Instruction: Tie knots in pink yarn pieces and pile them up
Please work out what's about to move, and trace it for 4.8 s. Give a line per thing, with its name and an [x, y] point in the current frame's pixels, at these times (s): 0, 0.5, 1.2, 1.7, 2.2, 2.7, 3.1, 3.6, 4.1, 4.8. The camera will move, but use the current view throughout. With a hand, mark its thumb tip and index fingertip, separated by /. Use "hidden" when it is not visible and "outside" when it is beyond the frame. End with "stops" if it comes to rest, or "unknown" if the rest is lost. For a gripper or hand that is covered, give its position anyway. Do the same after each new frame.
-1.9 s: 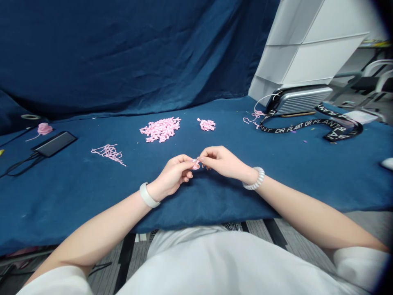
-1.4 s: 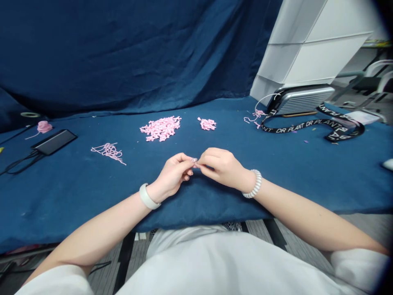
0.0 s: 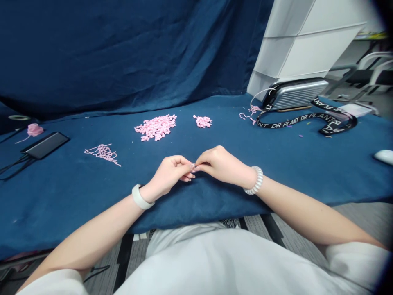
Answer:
knotted pink yarn piece: [193, 168] hidden hidden [192, 152] [190, 152] [190, 156] [191, 154] stops
left hand: [197, 165]/[194, 169] [192, 160]/[188, 163] [190, 157]/[186, 158] [182, 154]/[184, 153] [189, 154]/[188, 153] [189, 154]/[186, 158] [191, 157]/[189, 155] [189, 155]/[190, 154] [190, 156]/[190, 155] [188, 154]/[186, 155]
right hand: [196, 167]/[196, 171] [198, 170]/[197, 172] [196, 165]/[196, 166] [195, 153]/[195, 155] [189, 153]/[191, 155] [189, 157]/[189, 159] [190, 155]/[190, 158] [190, 155]/[191, 156] stops

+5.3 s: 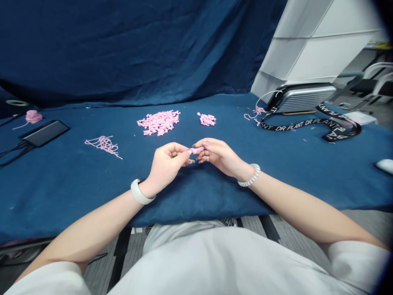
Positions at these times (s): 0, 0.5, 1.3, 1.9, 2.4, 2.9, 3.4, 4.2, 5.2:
knotted pink yarn piece: [195, 151] [195, 154] [197, 154] [195, 155] [196, 158] [196, 159] [197, 158] [198, 159] [196, 155]
left hand: [194, 152]/[190, 154] [195, 155]/[191, 158] [195, 155]/[193, 157] [195, 156]/[191, 160] [196, 158]/[193, 162] [193, 162]/[193, 163] [195, 158]/[194, 162] [196, 159]/[194, 164] [193, 152]/[195, 158]
right hand: [201, 147]/[194, 150] [196, 154]/[196, 159] [197, 154]/[196, 159] [197, 156]/[197, 161] [195, 161]/[200, 165] [197, 158]/[201, 163] [197, 159]/[203, 164] [199, 166]/[202, 158] [201, 153]/[203, 157]

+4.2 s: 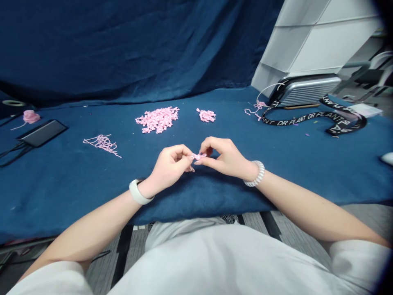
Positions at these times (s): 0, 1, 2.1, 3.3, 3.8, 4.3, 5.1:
pink yarn strand: hidden hidden hidden [93, 128] [172, 145] [202, 150] [182, 150]
right hand: [199, 164]/[202, 156] [200, 150]/[203, 154] [223, 114]/[224, 110] [214, 110]/[216, 101] [160, 128]/[164, 137] [203, 143]/[194, 143] [199, 157]/[204, 166]

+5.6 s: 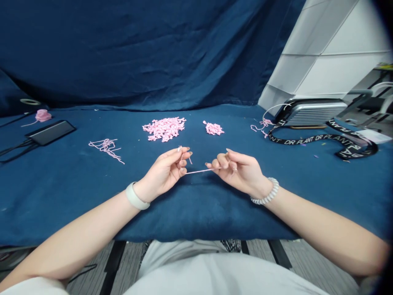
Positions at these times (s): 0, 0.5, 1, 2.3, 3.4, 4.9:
pink yarn strand: [196, 171] [198, 164] [205, 163] [197, 181] [201, 176] [205, 177]
left hand: [183, 150]/[188, 150] [180, 149]/[181, 140] [187, 156]/[188, 155] [202, 164]/[199, 164] [206, 171]/[210, 170] [206, 165]/[205, 171]
right hand: [226, 154]/[235, 171] [227, 144]/[219, 147] [227, 144]/[225, 140] [209, 162]/[207, 148] [203, 172]/[200, 155] [206, 164]/[201, 163]

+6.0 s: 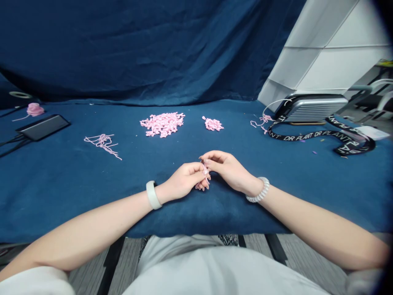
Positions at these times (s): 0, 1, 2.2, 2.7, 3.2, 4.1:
pink yarn strand: [206, 174] [196, 166] [199, 178] [199, 175] [202, 175] [202, 172]
left hand: [210, 172]/[206, 180] [195, 156]/[196, 160] [201, 162]/[197, 169] [200, 162]/[197, 167] [206, 172]/[203, 177] [206, 176]/[203, 183]
right hand: [204, 161]/[201, 161] [196, 176]/[200, 185] [204, 163]/[213, 178] [205, 164]/[208, 171] [208, 163]/[209, 169] [208, 158]/[209, 171]

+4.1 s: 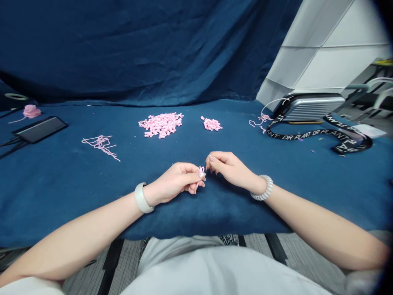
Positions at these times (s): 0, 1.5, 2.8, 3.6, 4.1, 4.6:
left hand: [205, 176]/[202, 184] [206, 176]/[203, 182] [204, 181]/[197, 182] [206, 186]/[202, 190] [210, 192]/[204, 194] [208, 191]/[203, 195]
right hand: [206, 159]/[208, 171] [206, 162]/[211, 169] [206, 166]/[210, 167] [203, 168]/[207, 173] [202, 170]/[204, 175] [200, 170]/[204, 175]

